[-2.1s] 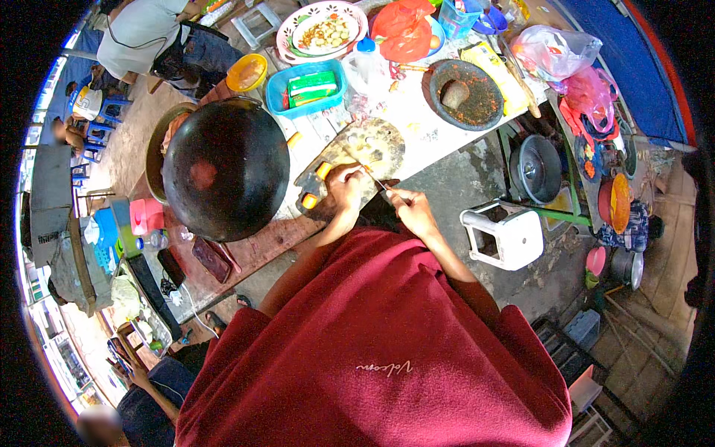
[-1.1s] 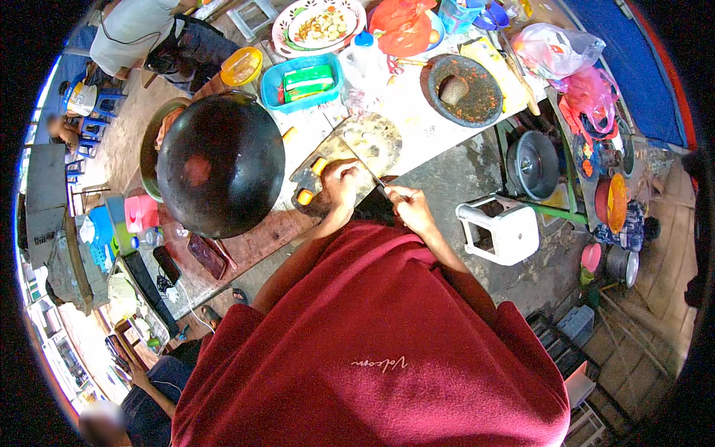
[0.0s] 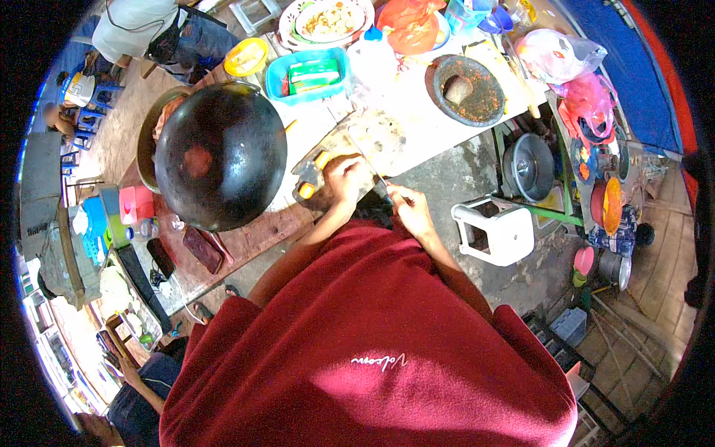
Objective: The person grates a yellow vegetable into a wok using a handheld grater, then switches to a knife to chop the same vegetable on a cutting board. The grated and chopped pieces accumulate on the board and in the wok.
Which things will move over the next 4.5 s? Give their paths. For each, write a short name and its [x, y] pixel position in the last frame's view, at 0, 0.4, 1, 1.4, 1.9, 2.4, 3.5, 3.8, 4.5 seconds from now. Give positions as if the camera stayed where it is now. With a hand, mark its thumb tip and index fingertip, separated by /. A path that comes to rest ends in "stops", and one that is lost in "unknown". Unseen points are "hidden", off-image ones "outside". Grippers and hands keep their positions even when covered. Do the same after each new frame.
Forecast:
kitchen knife with dark handle: [377, 173] [377, 174] [368, 167] [368, 166] [370, 165] [370, 168] [366, 155] [372, 157] [374, 156]
right hand: [391, 191]/[385, 187] [391, 191]/[385, 188] [386, 189]/[383, 185] [383, 188]/[381, 185] [384, 185]/[379, 181] [388, 191]/[382, 187] [383, 172]/[377, 166] [387, 174]/[381, 169] [386, 164]/[378, 160]

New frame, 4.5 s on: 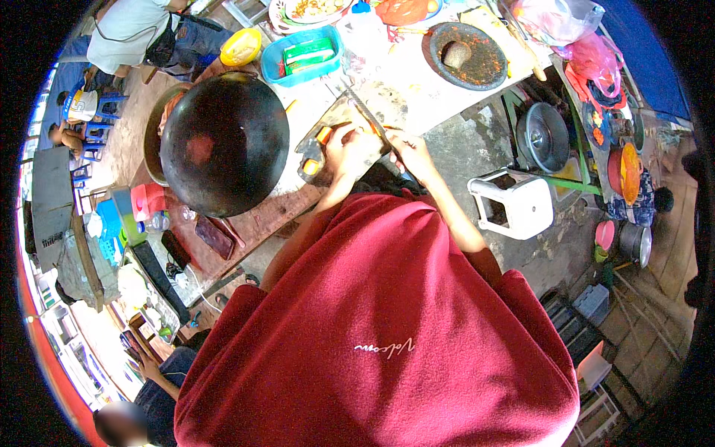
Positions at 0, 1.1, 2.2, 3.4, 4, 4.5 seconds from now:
kitchen knife with dark handle: [377, 127] [386, 117] [384, 133] [374, 147] stops
right hand: [389, 135]/[382, 132] [404, 132]/[395, 129] [406, 151]/[399, 152] [392, 165]/[385, 163] [391, 166]/[385, 163] [394, 161]/[390, 159]

